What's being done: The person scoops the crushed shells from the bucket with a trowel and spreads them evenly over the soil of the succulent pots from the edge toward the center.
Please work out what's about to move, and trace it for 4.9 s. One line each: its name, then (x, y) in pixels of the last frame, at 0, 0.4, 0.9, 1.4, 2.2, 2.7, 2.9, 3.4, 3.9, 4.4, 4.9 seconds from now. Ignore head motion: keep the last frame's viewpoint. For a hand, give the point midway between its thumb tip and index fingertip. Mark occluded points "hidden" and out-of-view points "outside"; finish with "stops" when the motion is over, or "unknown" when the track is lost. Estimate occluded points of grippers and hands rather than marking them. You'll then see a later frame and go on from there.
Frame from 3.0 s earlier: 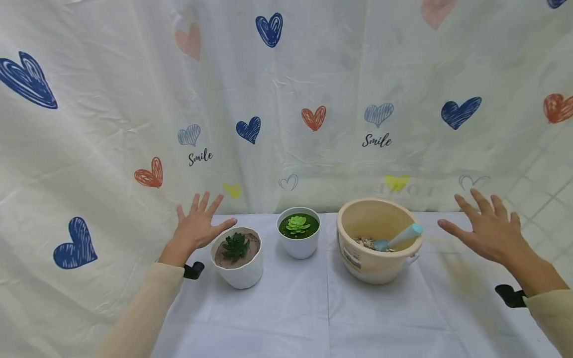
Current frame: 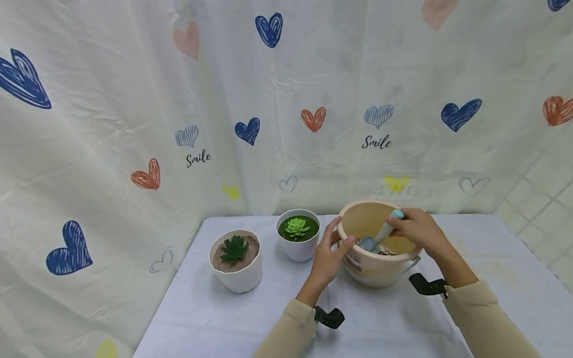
light blue trowel: (381, 234) (381, 234) (381, 233) (383, 229) (384, 225) (388, 224) (390, 223) (390, 222) (390, 221) (395, 221) (394, 218)
right hand: (394, 221) (395, 219) (399, 216) (404, 212) (410, 209) (418, 209) (423, 210) (426, 210) (426, 210) (432, 211) (433, 207)

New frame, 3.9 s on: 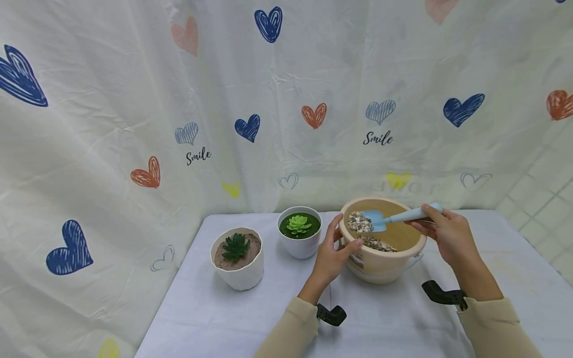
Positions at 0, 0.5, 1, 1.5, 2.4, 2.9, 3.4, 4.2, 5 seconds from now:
light blue trowel: (392, 218) (397, 218) (396, 215) (385, 205) (332, 211) (311, 216) (297, 220) (288, 226) (285, 226)
left hand: (358, 227) (358, 226) (339, 232) (280, 220) (232, 243) (235, 250) stops
right hand: (429, 207) (435, 208) (436, 203) (423, 191) (365, 196) (342, 200) (325, 204) (312, 209) (307, 208)

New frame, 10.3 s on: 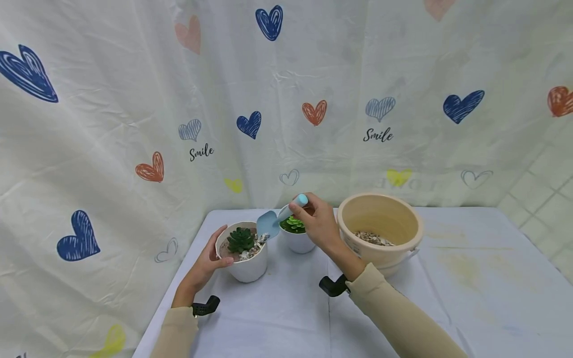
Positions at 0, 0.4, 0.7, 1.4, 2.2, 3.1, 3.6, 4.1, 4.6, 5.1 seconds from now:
light blue trowel: (280, 217) (281, 217) (281, 216) (279, 216) (278, 218) (290, 210) (347, 190) (402, 202) (391, 214) (383, 219)
left hand: (236, 242) (235, 244) (235, 243) (242, 243) (241, 242) (241, 241) (233, 229) (286, 221) (344, 226) (354, 220)
right hand: (297, 205) (298, 204) (299, 204) (297, 205) (296, 210) (313, 202) (382, 182) (437, 193) (411, 202) (394, 205)

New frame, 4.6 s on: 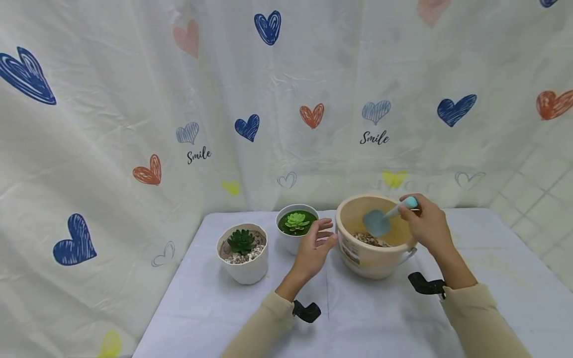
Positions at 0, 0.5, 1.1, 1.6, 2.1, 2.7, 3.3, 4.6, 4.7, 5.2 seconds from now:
light blue trowel: (389, 215) (381, 220) (372, 225) (372, 226) (371, 228) (373, 226) (375, 222) (386, 215) (387, 214) (390, 214)
right hand: (408, 203) (392, 206) (386, 209) (384, 212) (384, 212) (391, 206) (399, 199) (419, 196) (422, 196) (427, 197)

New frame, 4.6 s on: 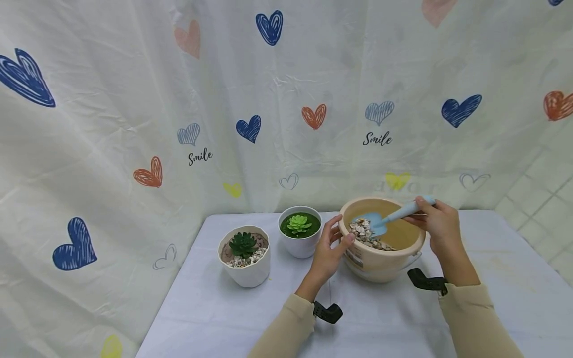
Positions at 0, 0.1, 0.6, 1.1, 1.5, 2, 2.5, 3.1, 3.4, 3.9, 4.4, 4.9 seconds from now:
light blue trowel: (389, 218) (391, 217) (394, 216) (395, 216) (395, 215) (396, 213) (372, 204) (334, 211) (325, 214) (307, 218) (297, 221) (291, 223)
left hand: (355, 225) (356, 225) (355, 225) (355, 225) (355, 225) (354, 236) (295, 230) (243, 238) (244, 245) stops
right hand: (424, 199) (427, 198) (432, 199) (433, 200) (433, 200) (436, 198) (409, 188) (369, 194) (357, 197) (337, 199) (322, 202) (314, 203)

